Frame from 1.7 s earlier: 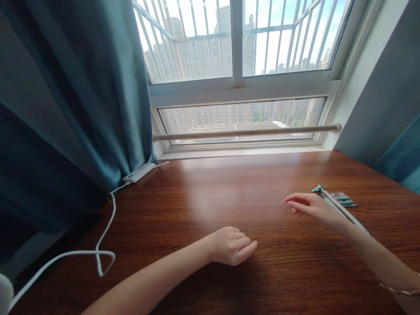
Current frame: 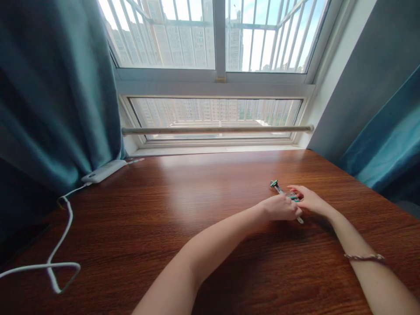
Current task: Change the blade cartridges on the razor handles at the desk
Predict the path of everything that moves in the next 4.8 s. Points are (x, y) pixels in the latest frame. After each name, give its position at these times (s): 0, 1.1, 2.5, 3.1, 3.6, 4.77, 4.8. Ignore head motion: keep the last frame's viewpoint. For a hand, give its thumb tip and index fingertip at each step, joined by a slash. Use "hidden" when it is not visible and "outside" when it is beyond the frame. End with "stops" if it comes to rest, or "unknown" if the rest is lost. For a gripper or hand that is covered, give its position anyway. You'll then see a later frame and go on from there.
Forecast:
grey and black razor handle: (282, 194) (222, 206) (221, 204) (224, 208) (224, 215) (215, 218) (215, 218)
white toothbrush: (289, 202) (223, 204) (225, 196) stops
clear pack of spare cartridges: (293, 197) (238, 197) stops
green and black blade cartridge: (274, 184) (218, 191) (219, 188) (222, 188) (230, 190) (232, 205) (232, 205)
left hand: (295, 212)/(292, 211) (220, 220)/(226, 217) (219, 228)/(225, 222) (220, 233)/(229, 231) (218, 212)/(223, 205) (223, 205)/(226, 222) (223, 205)/(225, 222)
right hand: (292, 203)/(287, 188) (238, 203)/(239, 188) (227, 218)/(221, 211) (227, 209)/(224, 211) (226, 212)/(218, 210) (232, 213)/(227, 198) (232, 213)/(227, 198)

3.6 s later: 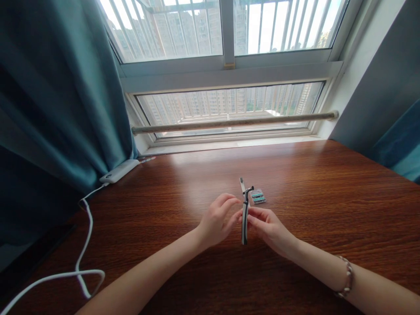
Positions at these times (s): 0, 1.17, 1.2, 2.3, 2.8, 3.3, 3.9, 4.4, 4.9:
grey and black razor handle: (245, 219) (236, 223) (236, 223) (237, 222) (235, 222) (232, 216) (225, 211) (228, 212) (230, 215)
green and black blade cartridge: (249, 190) (252, 206) (252, 207) (253, 207) (255, 205) (254, 199) (263, 215) (260, 216) (259, 216)
left hand: (238, 215)/(243, 207) (244, 209)/(248, 228) (245, 209)/(247, 228) (244, 210)/(244, 227) (244, 208)/(244, 227) (236, 200)/(240, 218) (234, 200)/(231, 207) (234, 199)/(238, 206) (238, 204)/(243, 210)
right hand: (248, 217)/(238, 214) (256, 218)/(247, 200) (256, 218)/(247, 200) (255, 221)/(248, 200) (256, 217)/(249, 197) (256, 209)/(249, 194) (267, 225)/(264, 214) (264, 225)/(261, 214) (250, 222)/(247, 217)

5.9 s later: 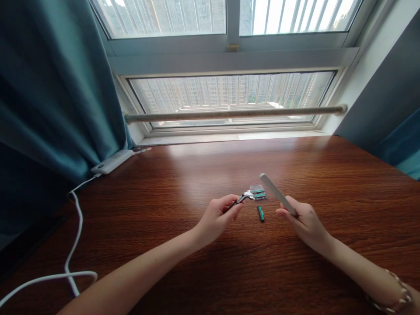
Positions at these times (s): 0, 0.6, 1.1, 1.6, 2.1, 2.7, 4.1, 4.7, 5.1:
grey and black razor handle: (234, 204) (230, 201) (232, 206) (233, 206) (234, 206) (234, 205) (233, 221) stops
white toothbrush: (280, 197) (274, 196) (272, 198) (274, 193) (271, 194) (270, 195) (268, 194) (270, 195) (264, 201)
left hand: (242, 206)/(245, 207) (237, 205)/(239, 201) (238, 209)/(241, 205) (238, 209)/(241, 208) (238, 209)/(239, 213) (235, 208)/(236, 215) (237, 202)/(242, 211) (241, 204)/(239, 210) (245, 208)/(240, 208)
right hand: (279, 210)/(288, 218) (286, 209)/(283, 209) (285, 210)/(281, 207) (286, 209)/(277, 194) (287, 210)/(277, 195) (286, 212)/(276, 197) (280, 211)/(272, 202) (281, 212)/(274, 203) (279, 215)/(272, 209)

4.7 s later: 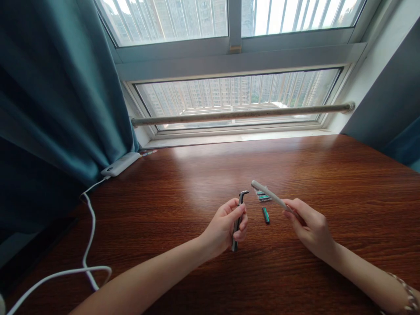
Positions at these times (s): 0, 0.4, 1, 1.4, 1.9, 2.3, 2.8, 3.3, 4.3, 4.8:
white toothbrush: (275, 198) (269, 204) (275, 197) (267, 207) (269, 205) (269, 205) (268, 207) (271, 200) (273, 208) (273, 202)
left hand: (245, 206)/(243, 212) (249, 210)/(244, 210) (248, 209)/(245, 211) (243, 204)/(247, 216) (240, 202)/(246, 215) (238, 201)/(249, 210) (240, 202)/(251, 206) (242, 206)/(249, 206) (245, 207)/(252, 212) (247, 212)/(253, 219)

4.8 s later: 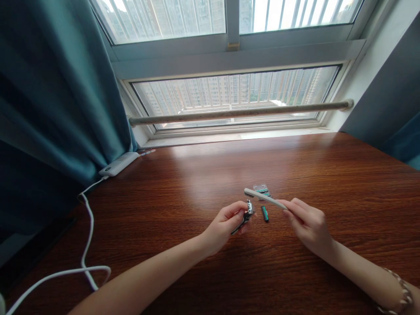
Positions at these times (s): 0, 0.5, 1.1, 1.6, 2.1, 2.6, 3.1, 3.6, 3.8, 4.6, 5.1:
grey and black razor handle: (242, 221) (243, 221) (243, 211) (240, 206) (242, 210) (243, 217) (241, 223) (240, 227) (241, 228) (239, 230) (235, 225)
left hand: (246, 210)/(252, 217) (247, 212)/(253, 220) (245, 207)/(253, 208) (243, 205)/(246, 202) (242, 206)/(246, 205) (241, 204)/(247, 207) (242, 204)/(247, 210) (242, 205)/(242, 210) (245, 207)/(242, 211) (251, 218)/(239, 213) (245, 206)/(237, 209)
right hand: (288, 215)/(277, 204) (288, 217)/(278, 206) (289, 212)/(280, 202) (288, 213)/(282, 210) (287, 213)/(284, 213) (286, 212)/(285, 212) (285, 214)/(284, 212) (284, 213)/(281, 211) (284, 213)/(282, 211) (283, 217)/(278, 214) (283, 216)/(278, 213)

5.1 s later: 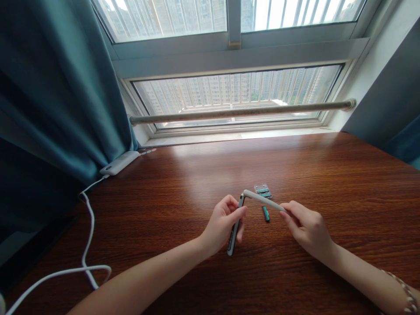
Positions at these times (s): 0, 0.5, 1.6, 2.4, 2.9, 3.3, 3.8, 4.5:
grey and black razor handle: (236, 226) (236, 222) (232, 219) (229, 217) (231, 222) stops
white toothbrush: (270, 203) (269, 204) (274, 198) (268, 205) (252, 220) (219, 203) (226, 213) (231, 215)
left hand: (245, 207)/(238, 210) (240, 200)/(244, 211) (240, 201)/(236, 209) (235, 202)/(230, 204) (260, 229)/(262, 221) (226, 200)/(228, 214) (227, 223)/(232, 223) (224, 226)/(230, 219)
right hand: (284, 217)/(279, 213) (283, 215)/(280, 212) (286, 208)/(282, 207) (279, 215)/(272, 207) (264, 237)/(259, 234) (272, 224)/(268, 211) (266, 219)/(265, 210) (265, 217)/(264, 205)

